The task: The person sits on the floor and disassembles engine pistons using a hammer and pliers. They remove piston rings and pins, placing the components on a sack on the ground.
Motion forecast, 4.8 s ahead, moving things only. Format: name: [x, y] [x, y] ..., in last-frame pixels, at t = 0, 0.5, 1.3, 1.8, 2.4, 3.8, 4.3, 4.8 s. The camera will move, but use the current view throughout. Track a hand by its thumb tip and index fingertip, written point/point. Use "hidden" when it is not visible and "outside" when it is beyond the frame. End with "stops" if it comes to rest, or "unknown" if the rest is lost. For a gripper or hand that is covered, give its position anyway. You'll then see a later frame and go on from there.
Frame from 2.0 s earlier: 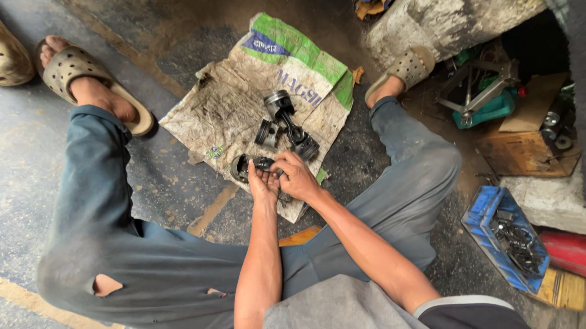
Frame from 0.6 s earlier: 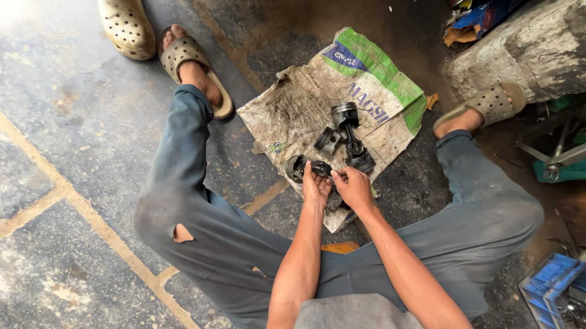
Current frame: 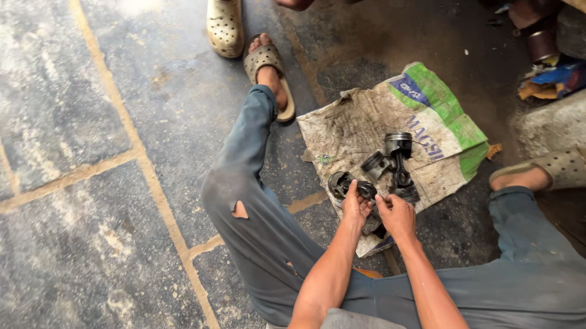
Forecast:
right hand: [379, 197]/[385, 200] [379, 196]/[385, 196] [380, 199]/[383, 196] [381, 201]/[378, 193] [378, 200]/[381, 195] [380, 203]/[378, 199] [375, 198]/[380, 195] [367, 195]/[369, 176]

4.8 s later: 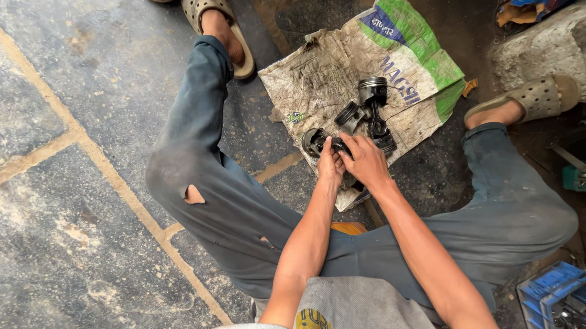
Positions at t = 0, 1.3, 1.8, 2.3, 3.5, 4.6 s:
small dark connecting rod cap: [342, 146] [323, 105] stops
dirty grey rag: [352, 182] [352, 182] [340, 185] [333, 179] [385, 156] outside
left hand: [328, 139]/[339, 144] [329, 144]/[337, 154] [330, 146]/[333, 156] [326, 155]/[321, 163] [370, 144]/[370, 134] outside
right hand: [342, 155]/[342, 135] [396, 122]/[393, 112] [346, 192]/[344, 182] [345, 188]/[347, 176] [409, 167]/[401, 158] outside

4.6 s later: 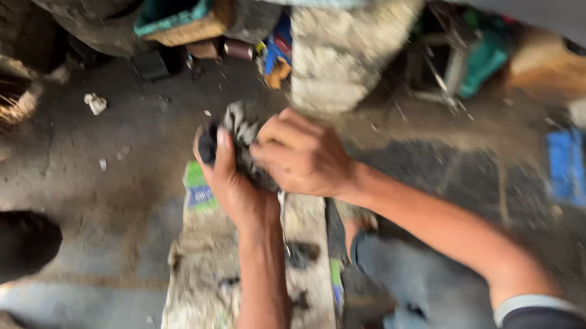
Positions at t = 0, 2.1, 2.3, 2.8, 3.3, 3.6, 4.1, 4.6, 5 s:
dirty grey rag: [238, 142] [239, 89] [248, 89] [234, 46] [217, 48] [190, 55] [232, 67] [226, 75] [218, 76]
green-handled screwdriver: hidden hidden outside [413, 33] [512, 225] [553, 212] [572, 240] [495, 141] [474, 165]
metal pliers: hidden hidden hidden [549, 199] [549, 199] [549, 199] [566, 214] [487, 146] [472, 126]
left hand: [221, 132]/[214, 118] [261, 86]/[250, 89] [265, 89]/[254, 91] [249, 50]/[228, 62] [225, 66]/[192, 56] [194, 73]/[156, 62] [246, 81]/[215, 77] [239, 84]/[220, 94] [232, 87]/[217, 98]
right hand: [261, 156]/[255, 148] outside outside [417, 42]/[406, 38] [502, 224]/[509, 221] [537, 212]/outside [552, 222]/[552, 222] [479, 156]/[487, 154] [444, 136]/[461, 137]

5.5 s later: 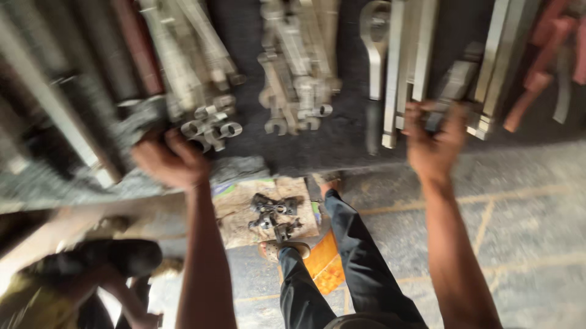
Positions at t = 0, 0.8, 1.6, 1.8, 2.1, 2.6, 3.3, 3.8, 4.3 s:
dirty grey rag: [146, 122] [151, 122] [160, 112] [167, 113] [165, 111] [131, 127] outside [304, 302] [312, 277]
metal pliers: [454, 90] [273, 177] hidden hidden hidden hidden outside [261, 289] [320, 244]
ball-peen hammer: hidden hidden hidden hidden hidden hidden outside outside [268, 268]
left hand: [173, 128]/[165, 125] [184, 120]/[177, 117] [199, 108]/[189, 105] [205, 109]/[194, 106] [203, 107]/[193, 103] [178, 110]/[171, 111] [271, 327]/[278, 320] [301, 295]/[305, 295] [320, 271]/[316, 261]
right hand: [415, 110]/[427, 108] [258, 179]/[278, 180] [138, 79]/[116, 72] [127, 62]/[116, 60] [180, 72]/[165, 63] [323, 190]/[325, 166] outside [268, 313]/[270, 299] [324, 257]/[323, 244]

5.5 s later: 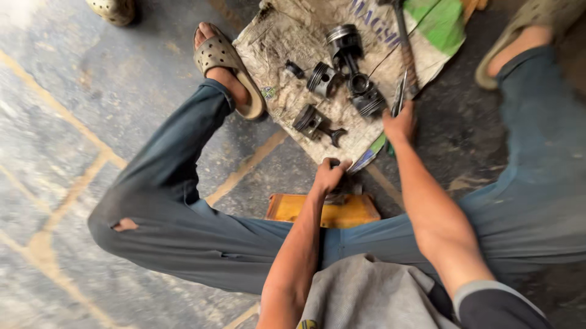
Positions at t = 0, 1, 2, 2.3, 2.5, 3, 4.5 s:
black piston with connecting rod: [346, 48] [346, 48] [345, 48] [344, 40] [336, 22] [324, 61] [345, 119]
grey piston with connecting rod: [367, 100] [367, 100] [360, 94] [357, 97] [356, 90] [374, 58] [315, 70]
dirty grey rag: [340, 183] [340, 170] [340, 170] [340, 170] [340, 170] [340, 170] hidden
metal pliers: [398, 99] [390, 103] hidden hidden hidden [368, 109] [368, 109]
ball-peen hammer: [405, 46] [393, 37] stops
left hand: [348, 159]/[336, 159] [324, 104]/[320, 102] [350, 69]/[330, 78] [351, 56]/[342, 65] [340, 39]/[339, 44] [334, 84]/[334, 99] [365, 104]/[371, 115]
right hand: [384, 105]/[402, 96] [353, 121]/[369, 110] [336, 123]/[369, 97] [341, 123]/[370, 100] [343, 113]/[372, 90] [363, 82]/[399, 51] [375, 105]/[382, 99]

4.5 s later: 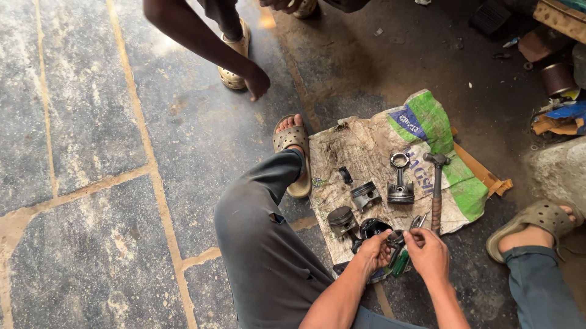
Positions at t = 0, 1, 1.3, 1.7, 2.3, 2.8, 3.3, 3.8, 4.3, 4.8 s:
black piston with connecting rod: [377, 233] [377, 234] [381, 239] [387, 233] [394, 238] [396, 237] [383, 245] [364, 231] [380, 233] [397, 246]
left hand: [389, 229]/[390, 241] [385, 232]/[386, 243] [388, 235]/[390, 244] [392, 236]/[398, 248] [398, 241]/[403, 250] [400, 239]/[406, 249] [372, 224]/[380, 234] [374, 226]/[383, 237] [387, 232]/[392, 244] [396, 246]/[399, 263]
right hand: [407, 235]/[413, 233] [400, 235]/[409, 239] [403, 238]/[413, 243] [410, 237]/[417, 239] [420, 239]/[425, 240] [423, 239]/[426, 237] [405, 236]/[408, 228] [388, 231]/[391, 226] [405, 237]/[404, 232] [422, 251]/[419, 244]

